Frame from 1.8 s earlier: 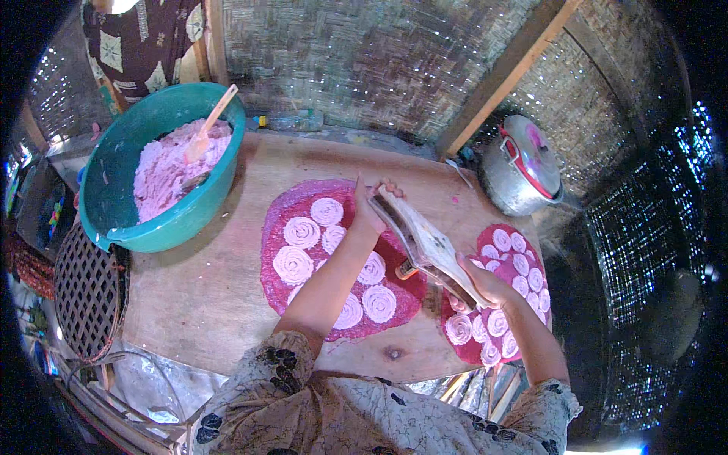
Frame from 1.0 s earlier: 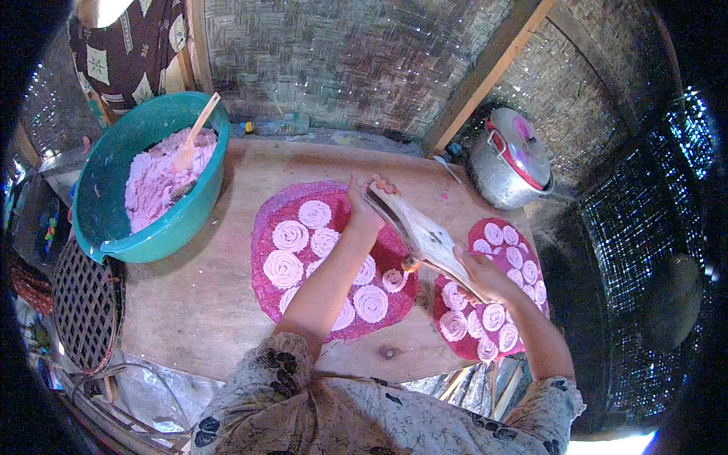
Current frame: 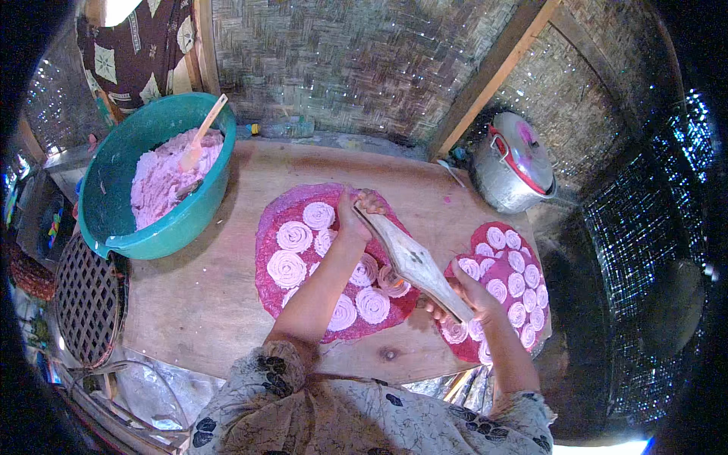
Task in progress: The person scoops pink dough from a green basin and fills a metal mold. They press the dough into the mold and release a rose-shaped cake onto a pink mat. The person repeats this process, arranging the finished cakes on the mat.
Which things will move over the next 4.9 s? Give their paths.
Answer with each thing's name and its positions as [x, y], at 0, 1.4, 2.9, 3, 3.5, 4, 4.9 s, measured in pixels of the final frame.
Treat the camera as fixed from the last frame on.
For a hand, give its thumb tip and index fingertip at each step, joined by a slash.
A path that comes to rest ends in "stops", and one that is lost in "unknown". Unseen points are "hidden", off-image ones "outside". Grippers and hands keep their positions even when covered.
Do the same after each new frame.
wooden press mold with metal tube: [407, 271] [359, 286] [27, 176] [30, 160] [113, 144] [114, 164] [122, 155]
wooden press plunger: [414, 260] [376, 265] [120, 128] [67, 155] [87, 143] [93, 138] [94, 144]
left hand: [344, 183]/[356, 198] [366, 308]/[364, 262] [41, 162]/[43, 147] [45, 146]/[45, 135] [118, 137]/[110, 135] [113, 146]/[109, 141] [120, 140]/[117, 142]
right hand: [451, 264]/[425, 288] [434, 326]/[419, 310] [167, 115]/[163, 131] [163, 170]/[178, 172] [196, 195]/[204, 186] [199, 173]/[199, 168] [212, 170]/[213, 161]

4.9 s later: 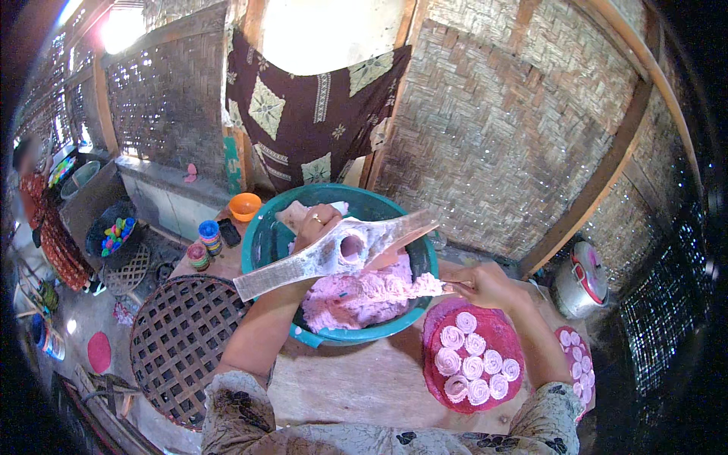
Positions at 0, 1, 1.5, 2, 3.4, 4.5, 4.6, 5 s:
wooden press mold with metal tube: [348, 247] [237, 290] [209, 377] [190, 391] [240, 411] stops
wooden press plunger: [300, 216] [157, 320] [174, 417] [148, 418] [184, 431] [184, 425] stops
flat metal dough spatula: [407, 293] [320, 302] [298, 364] [256, 428] [304, 442] stops
scoop of pink dough: [392, 288] [285, 280] [254, 355] [222, 406] [273, 427] [275, 419] stops
left hand: [348, 231]/[342, 231] [232, 275]/[228, 266] [218, 360]/[200, 355] [186, 383]/[176, 382] [229, 398]/[221, 397] [231, 394]/[224, 389] stops
right hand: [451, 290]/[444, 281] [339, 300]/[331, 294] [326, 352]/[324, 345] [277, 439]/[286, 440] [283, 420]/[282, 410] [281, 403]/[281, 391] [285, 395]/[284, 385] [280, 402]/[283, 392]

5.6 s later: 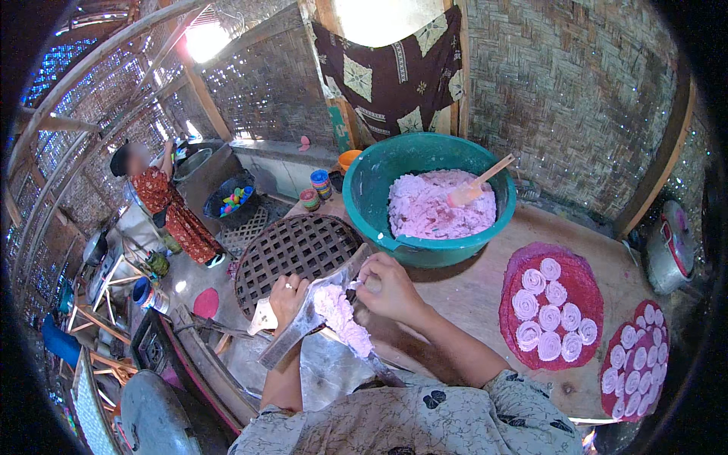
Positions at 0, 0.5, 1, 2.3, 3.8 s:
wooden press mold with metal tube: [315, 304] [316, 304] [321, 301] [317, 302] [365, 120]
wooden press plunger: [264, 316] [263, 315] [263, 313] [260, 318] [315, 195]
flat metal dough spatula: [365, 351] [366, 350] [366, 346] [366, 348] [454, 115]
scoop of pink dough: [340, 317] [342, 317] [340, 308] [342, 315] [424, 110]
left hand: [311, 292]/[306, 286] [312, 291]/[307, 285] [319, 291]/[312, 285] [312, 292]/[306, 286] [403, 127]/[394, 116]
right hand: [355, 288]/[360, 280] [543, 227]/[531, 201] [354, 313]/[351, 305] [561, 315]/[559, 298] [499, 138]/[484, 113]

